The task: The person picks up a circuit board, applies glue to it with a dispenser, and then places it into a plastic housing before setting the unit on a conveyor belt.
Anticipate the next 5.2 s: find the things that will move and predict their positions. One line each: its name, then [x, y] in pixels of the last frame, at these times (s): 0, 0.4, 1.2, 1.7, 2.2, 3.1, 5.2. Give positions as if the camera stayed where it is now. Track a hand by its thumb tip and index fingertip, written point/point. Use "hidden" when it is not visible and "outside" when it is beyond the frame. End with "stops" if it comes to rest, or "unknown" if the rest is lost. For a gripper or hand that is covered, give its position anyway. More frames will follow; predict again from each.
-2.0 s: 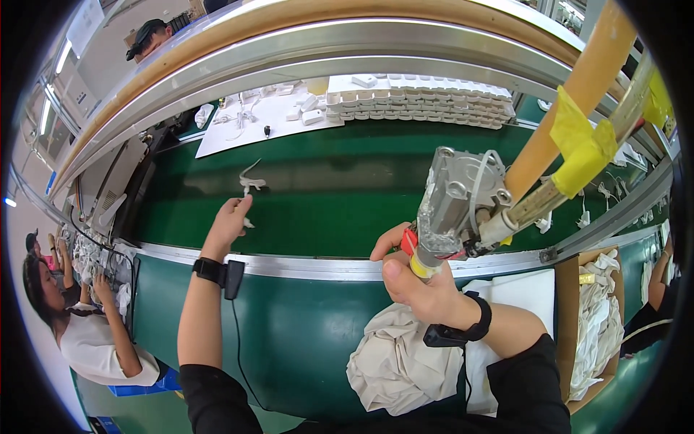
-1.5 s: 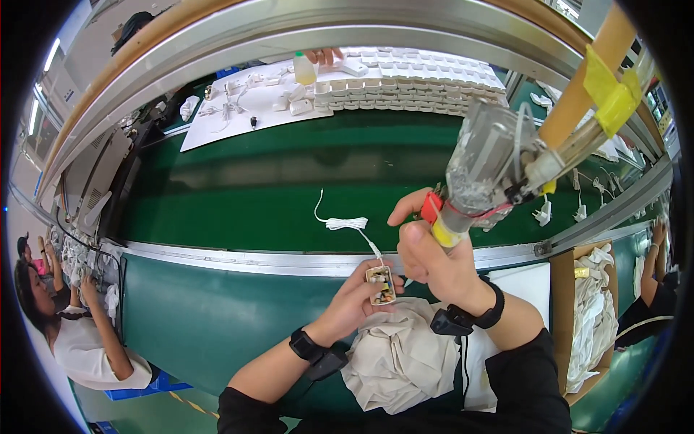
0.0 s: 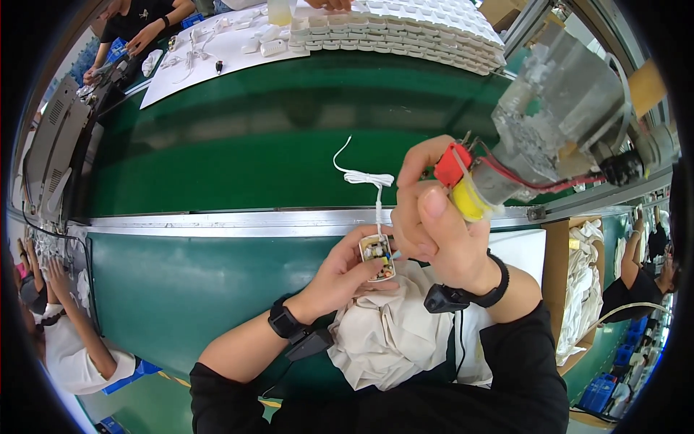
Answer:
glue dispenser with red trigger: [528, 139] [526, 149] [529, 165] [526, 157] [505, 147] [509, 145] hidden
white corded adapter with circuit board: [377, 258] [367, 252] [373, 256] [377, 256] [368, 151] [354, 151] hidden
white corded adapter with circuit board: hidden hidden [98, 198] [98, 198] [98, 198] [98, 198] [144, 184]
left hand: [383, 265]/[393, 234] [371, 256]/[381, 223] [369, 250]/[389, 226] [372, 250]/[391, 228] [384, 175]/[377, 132] [330, 211]/[337, 202] [146, 177]/[139, 178]
right hand: [426, 195]/[415, 179] [416, 217]/[409, 197] [398, 217]/[393, 197] [403, 215]/[394, 190] [410, 219]/[392, 199] [406, 217]/[391, 198] unknown

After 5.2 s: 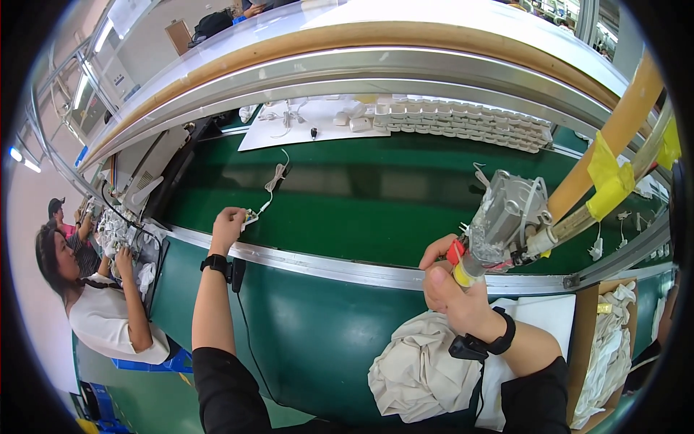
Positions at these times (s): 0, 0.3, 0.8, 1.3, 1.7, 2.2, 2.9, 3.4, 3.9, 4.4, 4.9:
glue dispenser with red trigger: hidden [498, 225] [522, 201] [521, 203] [522, 205] [521, 220] [520, 230] [520, 226] [509, 221] stops
white corded adapter with circuit board: [247, 218] [277, 214] [429, 301] [428, 300] [427, 297] [418, 288] [420, 289] [423, 277] [411, 225] [425, 225] [425, 225]
white corded adapter with circuit board: hidden hidden hidden [216, 218] [216, 218] [216, 218] [216, 218] [216, 218] [216, 218] [213, 218] [284, 212]
left hand: [245, 212]/[238, 211] [287, 213]/[282, 208] [432, 304]/[439, 291] [433, 317]/[444, 294] [431, 315]/[442, 293] [422, 301]/[433, 279] [419, 298]/[440, 284] [426, 290]/[442, 269] [420, 233]/[412, 206] [213, 210]/[204, 209] [294, 214]/[294, 205]

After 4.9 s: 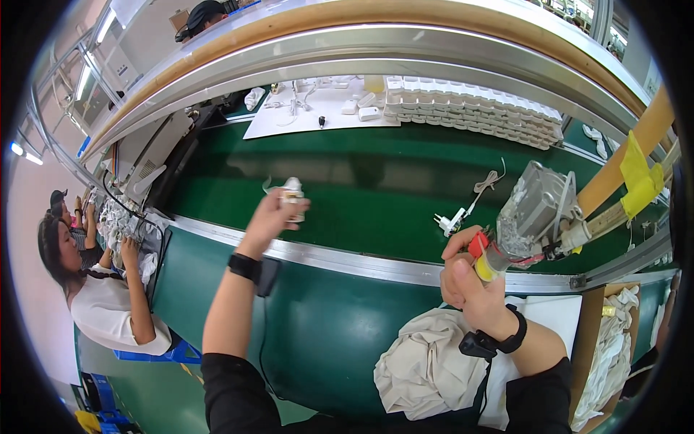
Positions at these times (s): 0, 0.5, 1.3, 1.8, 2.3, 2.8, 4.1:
glue dispenser with red trigger: [526, 217] [540, 193] [539, 202] [538, 219] [542, 216] [541, 227] [522, 225]
white corded adapter with circuit board: [292, 204] [435, 292] [441, 300] [430, 284] [435, 285] [434, 288] [446, 220]
left hand: [300, 205]/[300, 196] [435, 296]/[444, 280] [443, 315]/[453, 293] [429, 292]/[438, 270] [431, 292]/[445, 272] [429, 292]/[449, 278] [416, 278]/[422, 266]
right hand: [455, 262]/[453, 254] [474, 230]/[470, 225] [468, 245]/[469, 237] [463, 263]/[463, 251] [466, 258]/[466, 248] [456, 262]/[455, 252] [451, 268]/[448, 254]

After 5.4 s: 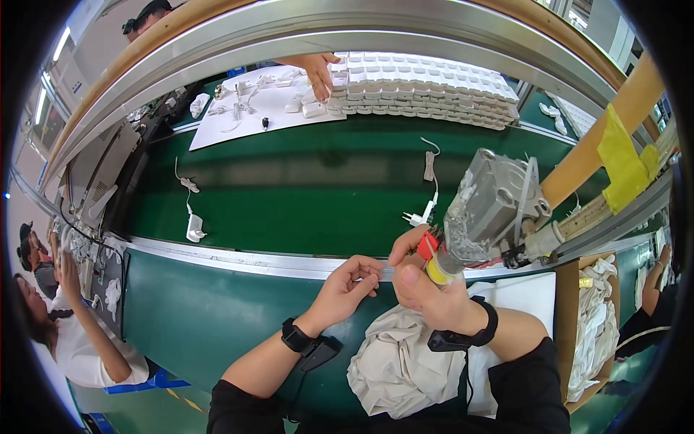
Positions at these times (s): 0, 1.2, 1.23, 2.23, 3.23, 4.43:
glue dispenser with red trigger: [483, 215] [466, 211] [468, 211] [502, 178] [506, 188] [505, 210]
white corded adapter with circuit board: [195, 228] [244, 217] [255, 215] [400, 300] [402, 288] [387, 285]
left hand: [376, 278]/[382, 267] [240, 220]/[243, 202] [247, 222]/[250, 203] [412, 303]/[419, 285] [408, 303]/[415, 280] [395, 288]/[413, 270]
right hand: [403, 270]/[399, 258] [396, 270]/[395, 260] [396, 269]/[395, 259] [433, 223]/[425, 222] [421, 238]/[426, 230] [417, 253]/[417, 239]

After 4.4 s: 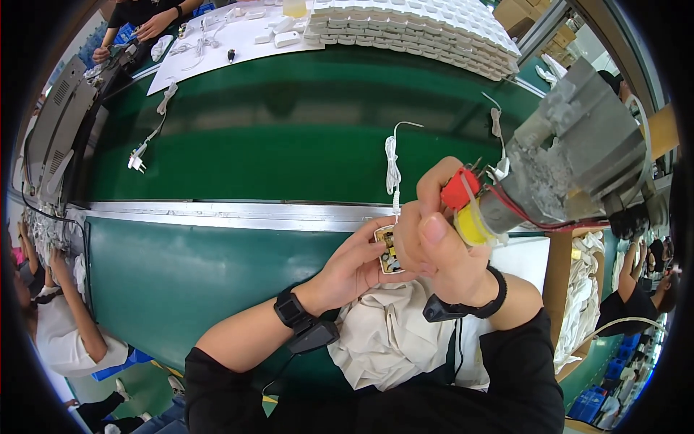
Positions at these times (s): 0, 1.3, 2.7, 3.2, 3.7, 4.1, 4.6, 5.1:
glue dispenser with red trigger: [548, 163] [527, 152] [539, 129] [548, 145] [548, 145] [549, 159] [551, 150] [529, 155]
white corded adapter with circuit board: [390, 250] [362, 160] [362, 160] hidden hidden hidden hidden hidden
white corded adapter with circuit board: [137, 159] [137, 159] [394, 259] [383, 248] [384, 247] [386, 249] [395, 247] [384, 153]
left hand: [382, 242]/[403, 221] [135, 144]/[129, 151] [396, 268]/[404, 236] [381, 251]/[389, 222] [379, 249]/[389, 220] [378, 246]/[396, 220] [382, 247]/[400, 218] [393, 163]/[392, 127]
right hand: [432, 205]/[424, 185] [416, 214]/[403, 195] [434, 177]/[429, 164] [436, 200]/[431, 185] [430, 206]/[427, 191] [427, 213]/[419, 191] [432, 208]/[419, 186] [426, 217]/[410, 193]

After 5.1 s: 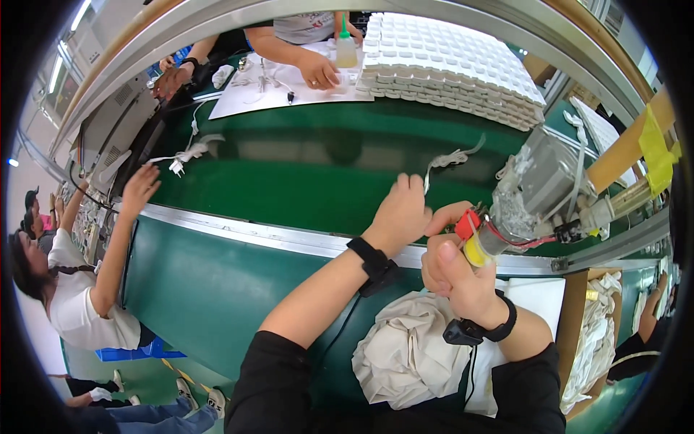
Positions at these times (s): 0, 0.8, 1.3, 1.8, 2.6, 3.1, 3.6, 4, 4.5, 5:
glue dispenser with red trigger: [524, 199] [522, 192] [535, 201] [530, 201] [510, 194] [508, 194] [515, 187] [538, 171] [542, 184] [546, 191]
white corded adapter with circuit board: hidden [171, 176] [175, 178] [182, 137] [325, 176] [342, 190] [376, 220] [420, 289] [421, 286] [415, 275]
left hand: [429, 209]/[430, 177] [207, 178]/[203, 171] [176, 183]/[172, 189] [183, 136]/[181, 142] [316, 186]/[301, 184] [338, 199]/[323, 185] [376, 223]/[374, 202] [422, 293]/[430, 269] [424, 296]/[435, 270] [416, 281]/[426, 258]
right hand: [445, 244]/[437, 229] [444, 237]/[437, 230] [454, 240]/[446, 233] [448, 241]/[441, 233] [438, 240]/[434, 232] [437, 243]/[433, 234] [443, 237]/[439, 229] [461, 210]/[459, 208] [460, 221]/[460, 217] [462, 228]/[460, 224]

